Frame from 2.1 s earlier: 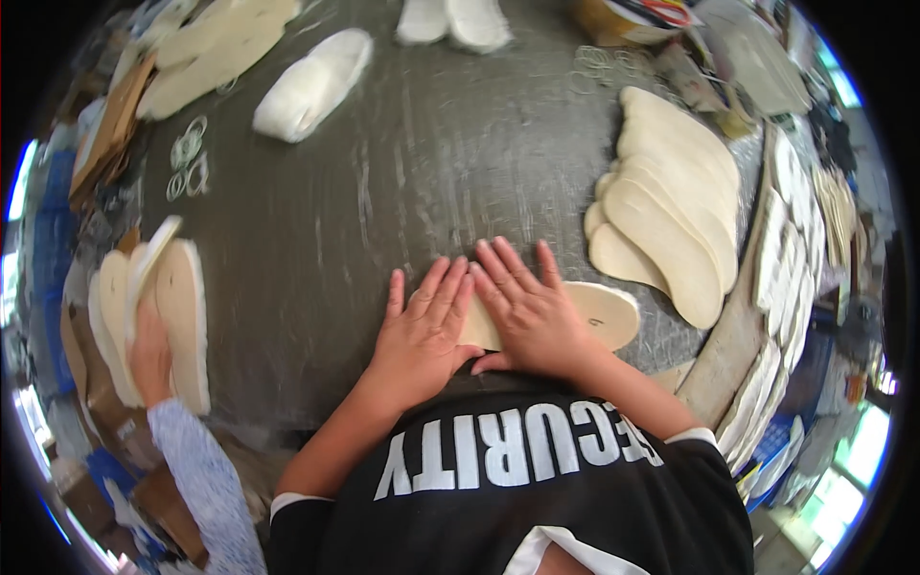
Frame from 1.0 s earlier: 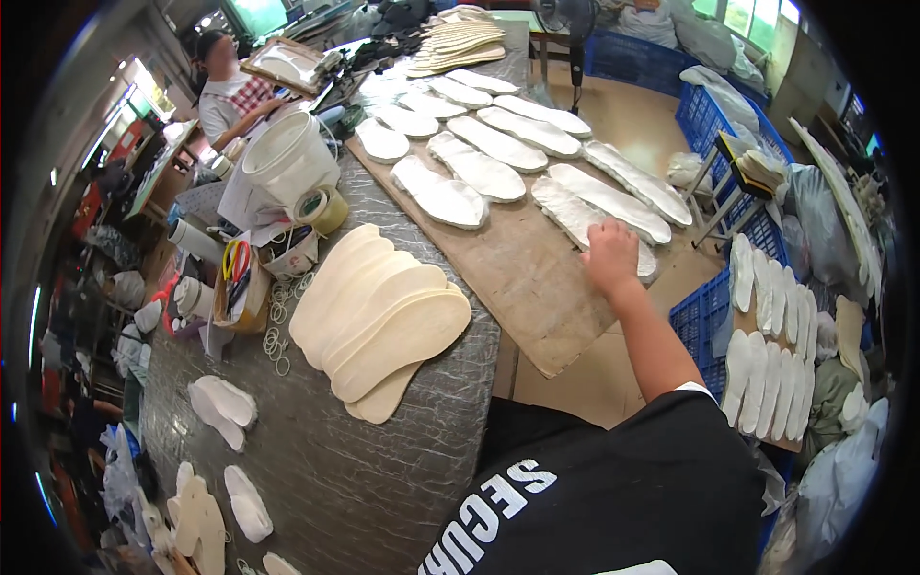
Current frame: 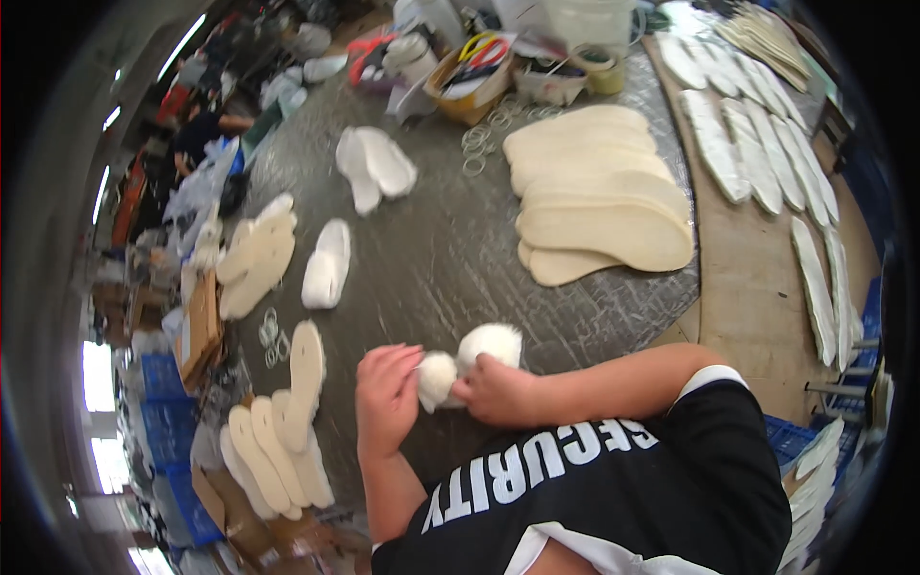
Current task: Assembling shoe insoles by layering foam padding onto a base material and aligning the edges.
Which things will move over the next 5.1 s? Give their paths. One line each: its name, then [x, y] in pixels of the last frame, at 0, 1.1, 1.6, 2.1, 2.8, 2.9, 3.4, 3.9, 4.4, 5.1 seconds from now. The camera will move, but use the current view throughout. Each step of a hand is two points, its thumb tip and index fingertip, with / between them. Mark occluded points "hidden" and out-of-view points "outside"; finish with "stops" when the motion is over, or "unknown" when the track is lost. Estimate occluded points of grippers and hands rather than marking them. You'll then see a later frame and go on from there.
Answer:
white fur insole liner: [471, 367] [500, 359] [497, 346] [501, 351] [517, 350] [515, 352] [504, 358] [510, 374] [502, 376] [521, 362]
left hand: [414, 373]/[418, 358] [415, 409]/[413, 402] [452, 399]/[447, 397] [460, 396]/[437, 397] [474, 387]/[468, 387] [454, 390]/[450, 394] [389, 402]/[394, 402] [410, 406]/[408, 402] [398, 418]/[407, 414] [530, 326]/[541, 302]
right hand: [488, 408]/[485, 400] [542, 390]/[536, 377] [539, 372]/[522, 363] [536, 380]/[526, 369] [510, 381]/[498, 364] [519, 379]/[505, 365] [523, 380]/[504, 363] [527, 397]/[510, 383] [607, 302]/[607, 287] [641, 232]/[644, 228]

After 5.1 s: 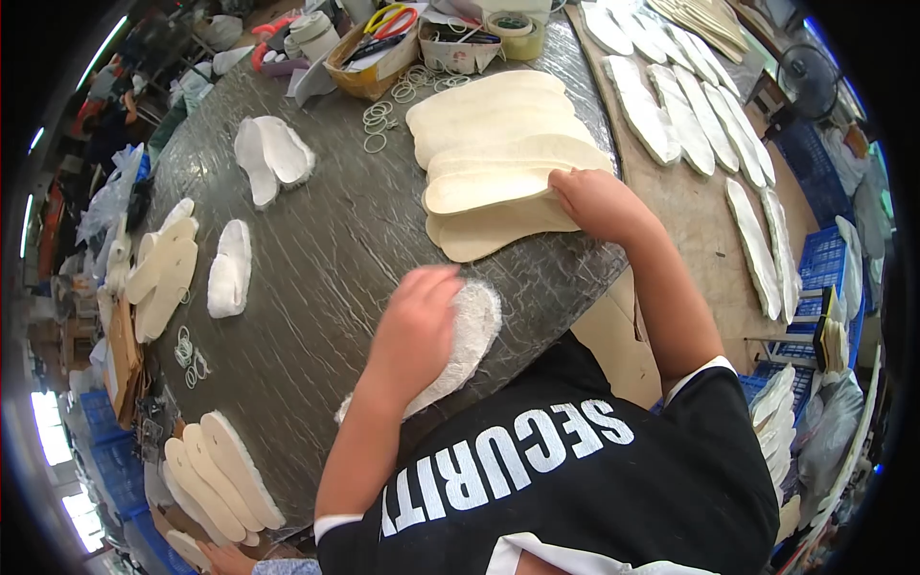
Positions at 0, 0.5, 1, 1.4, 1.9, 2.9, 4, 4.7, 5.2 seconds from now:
white fur insole liner: [443, 352] [443, 352] [443, 352] [443, 352] [443, 352] [470, 358] [471, 354] [415, 368] [402, 362]
beige foam insole: [517, 191] [523, 174] [527, 146] [546, 65] [466, 315] [432, 359] [434, 359] [430, 357] [424, 366]
left hand: [449, 312]/[458, 285] [474, 227]/[478, 209] [475, 208]/[480, 192] [457, 205]/[457, 193] [442, 367]/[405, 313] [426, 420]/[398, 358] [435, 414]/[404, 354] [446, 410]/[414, 350] [357, 428]/[347, 406]
right hand: [564, 200]/[567, 196] [546, 151]/[538, 154] [550, 119]/[542, 120] [591, 35]/[566, 23] [432, 257]/[414, 263] [502, 324]/[475, 311] [497, 323]/[472, 308] [464, 408]/[427, 348] [465, 374]/[446, 324]

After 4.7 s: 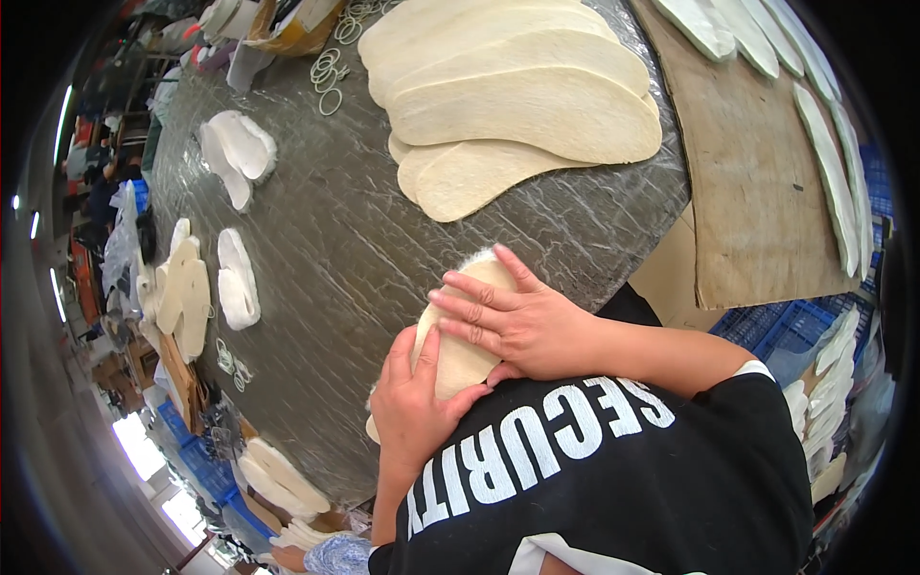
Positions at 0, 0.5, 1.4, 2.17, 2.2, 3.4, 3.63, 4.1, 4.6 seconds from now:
white fur insole liner: [438, 345] [428, 338] [423, 336] [404, 346] [403, 346] [434, 349] [430, 354] [401, 345] [465, 350]
beige foam insole: [448, 341] [445, 350] [436, 358] [432, 356] [432, 356] [447, 360] [445, 361] [424, 372] [439, 338]
left hand: [477, 390]/[430, 333] [391, 415]/[377, 393] [403, 383]/[408, 384] [391, 385]/[399, 381] [391, 384]/[399, 381] [414, 412]/[394, 385] [403, 394]/[400, 383] [325, 386]/[337, 365] [429, 388]/[364, 383]
right hand: [494, 392]/[442, 332] [488, 357]/[456, 306] [430, 360]/[414, 361] [425, 345]/[413, 347] [425, 346]/[413, 347] [450, 366]/[437, 342] [444, 366]/[439, 350] [463, 366]/[407, 338] [437, 334]/[420, 345]

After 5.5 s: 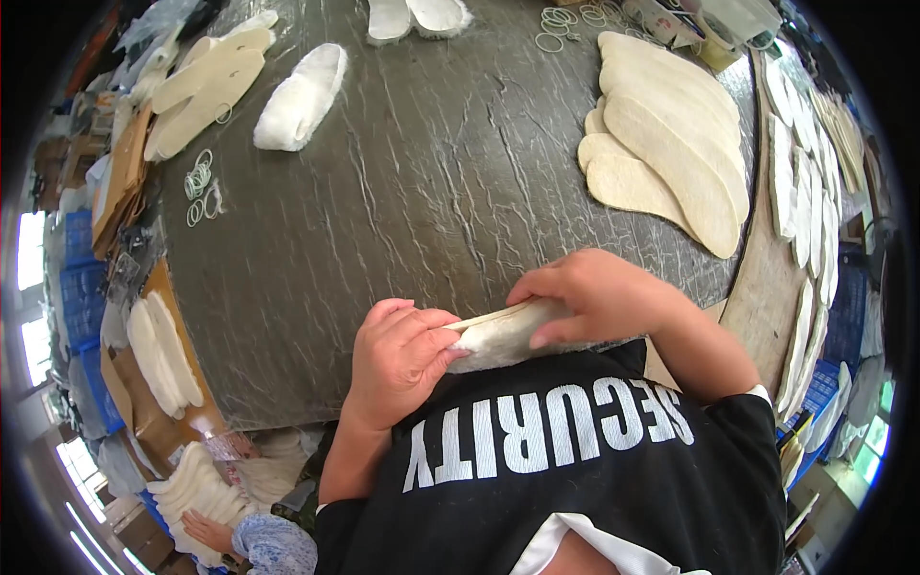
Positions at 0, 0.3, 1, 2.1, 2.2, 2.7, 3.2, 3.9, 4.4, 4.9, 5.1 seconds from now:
white fur insole liner: [513, 335] [501, 341] [503, 344] [507, 344] [507, 344] [506, 341] [514, 331] [512, 338] [518, 320] [544, 278] [539, 288]
beige foam insole: [503, 313] [501, 322] [495, 327] [495, 331] [495, 330] [497, 327] [503, 315] [504, 332] [524, 308] [556, 273] [556, 268]
left hand: [463, 352]/[453, 341] [458, 346]/[450, 339] [462, 359]/[444, 324] [449, 349]/[437, 346] [456, 355]/[444, 342] [452, 346]/[453, 336] [452, 343]/[461, 336] [455, 360]/[452, 328] [449, 323]/[453, 316] [433, 265]/[430, 250] [431, 255]/[437, 246]
right hand: [532, 344]/[515, 309] [517, 360]/[522, 318] [514, 348]/[517, 321] [511, 350]/[508, 329] [504, 346]/[505, 328] [504, 342]/[509, 327] [506, 328]/[512, 313] [512, 348]/[522, 335] [519, 338]/[527, 333] [498, 302]/[474, 240] [481, 282]/[472, 195]

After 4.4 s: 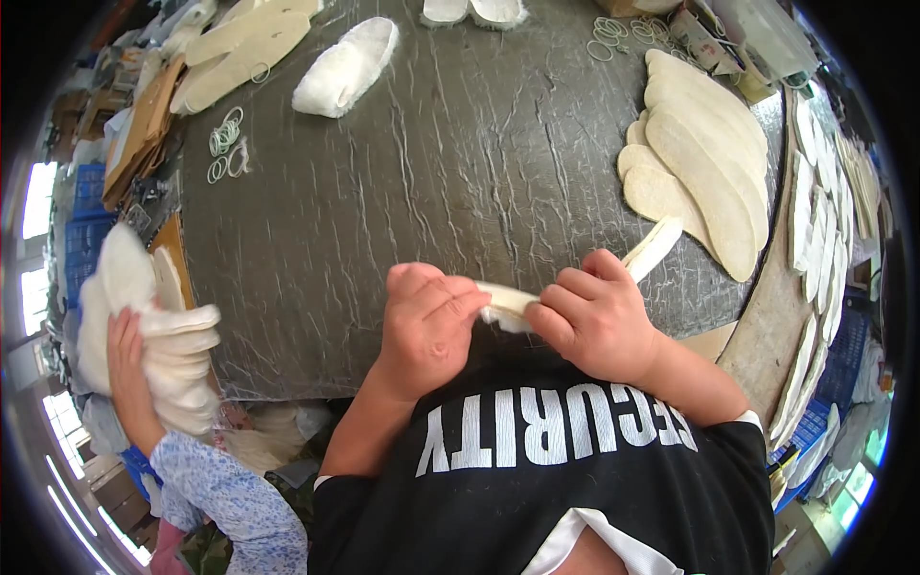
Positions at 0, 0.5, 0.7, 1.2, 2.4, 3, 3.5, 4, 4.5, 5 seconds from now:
white fur insole liner: [546, 315] [572, 277] [567, 286] [561, 300] [557, 304] [556, 299] stops
beige foam insole: [553, 303] [584, 274] [587, 268] [578, 280] [576, 282] [578, 280] [572, 279] [576, 286] stops
left hand: [475, 310]/[483, 303] [463, 251]/[460, 236] [464, 240]/[471, 232] [492, 243]/[492, 250] [494, 243]/[487, 254] [477, 230]/[481, 244] [456, 222]/[474, 224] [488, 230]/[491, 235] [477, 215]/[489, 227] [491, 223]/[499, 233]
right hand: [545, 333]/[555, 328] [523, 295]/[509, 231] [510, 273]/[512, 186] [503, 262]/[508, 190] [513, 252]/[525, 250] [508, 250]/[512, 214] [504, 248]/[509, 183] [516, 249]/[517, 221] [512, 266]/[514, 256] [506, 254]/[515, 222]

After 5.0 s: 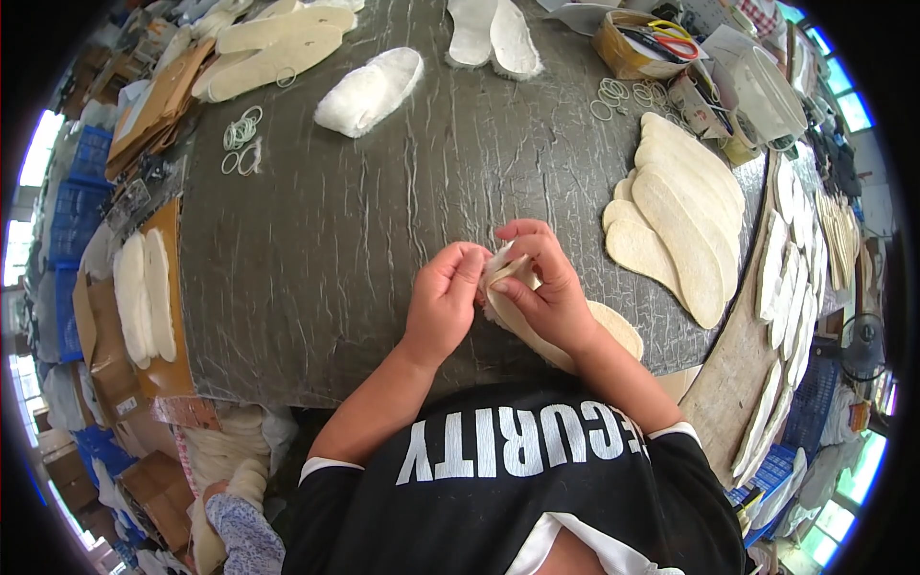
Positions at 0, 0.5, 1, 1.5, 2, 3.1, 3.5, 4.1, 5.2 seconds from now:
white fur insole liner: [535, 328] [503, 312] [507, 313] [503, 320] [543, 319] [206, 233] hidden hidden hidden
beige foam insole: [556, 322] [510, 309] [512, 309] [515, 298] [545, 312] [206, 237] hidden hidden hidden
overlapping pair of white fur insoles: [490, 36] [490, 36] [490, 36] [490, 36] [490, 36] [490, 36] [490, 36] [490, 36] [441, 189]
left hand: [485, 258]/[489, 268] [429, 283]/[421, 277] [471, 320]/[451, 242] [462, 316]/[445, 235] [466, 319]/[476, 306] [181, 267]/[184, 261] [246, 232]/[243, 216] [554, 257]/[564, 241] [350, 258]/[396, 251]
right hand: [493, 287]/[507, 259] [495, 330]/[481, 259] [467, 363]/[471, 273] [536, 338]/[521, 280] [514, 338]/[528, 316] [563, 300]/[575, 262] [635, 278]/[652, 267] [749, 310]/[758, 305] [506, 247]/[487, 214]

